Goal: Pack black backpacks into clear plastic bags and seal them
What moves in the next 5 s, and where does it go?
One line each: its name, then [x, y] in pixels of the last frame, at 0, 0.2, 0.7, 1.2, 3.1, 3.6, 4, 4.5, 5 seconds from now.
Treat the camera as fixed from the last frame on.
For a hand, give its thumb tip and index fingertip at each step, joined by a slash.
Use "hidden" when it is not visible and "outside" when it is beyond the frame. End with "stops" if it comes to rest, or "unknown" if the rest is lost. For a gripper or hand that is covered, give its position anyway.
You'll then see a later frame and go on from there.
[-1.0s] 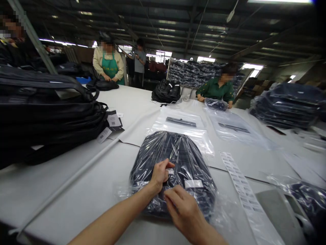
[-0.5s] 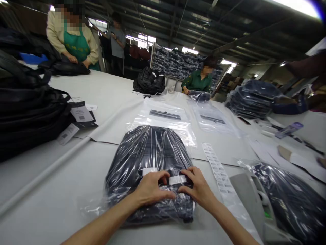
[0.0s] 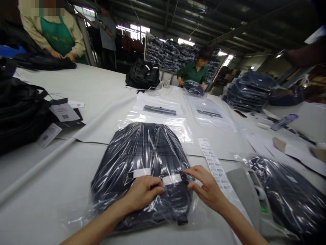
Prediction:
black backpack in clear plastic bag: [143, 171] [143, 171] [147, 171] [149, 174] [148, 173] [148, 176] [147, 179] [143, 179] [139, 179]
left hand: [163, 189]/[162, 193] [162, 187]/[161, 192] [163, 185]/[160, 186] [112, 220]/[115, 215] [119, 215]/[127, 198] unknown
right hand: [186, 184]/[182, 172] [179, 183]/[179, 184] [147, 214]/[144, 217] [136, 199]/[131, 201] unknown

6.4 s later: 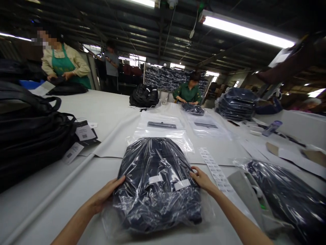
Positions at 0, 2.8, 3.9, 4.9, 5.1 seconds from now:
black backpack in clear plastic bag: [157, 182] [142, 184] [144, 175] stops
small barcode sticker: hidden hidden [231, 182] [225, 180] [224, 180]
left hand: [128, 177]/[132, 180] [153, 190]/[151, 166] [227, 186]/[223, 178] [223, 183]/[222, 182] [221, 181]/[222, 183]
right hand: [191, 171]/[191, 169] [227, 189]/[223, 183] [233, 186]/[230, 180] [229, 182]/[226, 180] [229, 182]/[226, 181]

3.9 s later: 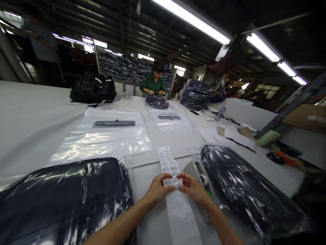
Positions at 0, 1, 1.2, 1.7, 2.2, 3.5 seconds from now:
strip of barcode stickers: [170, 174] [169, 170] [169, 170] [170, 171] [163, 172] [120, 189]
small barcode sticker: [178, 182] [175, 179] [175, 179] [180, 173] [169, 179] [63, 194]
left hand: [174, 188]/[172, 178] [172, 184]/[172, 182] [171, 182]/[172, 183] [171, 180]/[169, 187] [169, 195]/[170, 177] [18, 244]/[45, 205]
right hand: [178, 188]/[178, 179] [178, 181]/[177, 178] [178, 180]/[176, 180] [182, 172]/[181, 174] [174, 181]/[174, 180] [63, 192]/[63, 196]

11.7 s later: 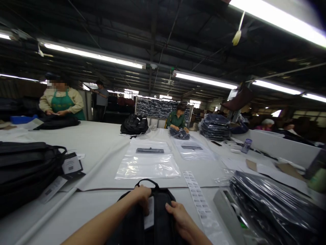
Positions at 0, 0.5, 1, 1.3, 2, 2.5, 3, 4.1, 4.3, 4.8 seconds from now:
black backpack with white strap bands: [150, 221] [154, 234] outside outside outside outside outside outside outside outside
left hand: [149, 217]/[150, 202] [160, 212]/[162, 204] [160, 199]/[159, 196] [159, 196]/[158, 194] outside outside outside [155, 194]/[156, 185] [155, 195]/[155, 187] [152, 193]/[158, 183]
right hand: [165, 203]/[164, 207] [170, 200]/[167, 206] [166, 218]/[165, 216] [163, 218]/[165, 219] [163, 214]/[167, 204] outside outside outside/[157, 234] outside/[157, 232] outside/[158, 244]

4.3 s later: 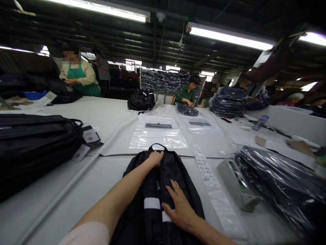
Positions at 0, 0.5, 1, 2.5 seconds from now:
left hand: [164, 162]/[164, 156] [161, 160]/[167, 153] [169, 179]/[172, 163] [156, 139]/[156, 144]
right hand: [165, 207]/[167, 187] [167, 216]/[168, 194] [167, 239]/[164, 198] [181, 149]/[180, 149]

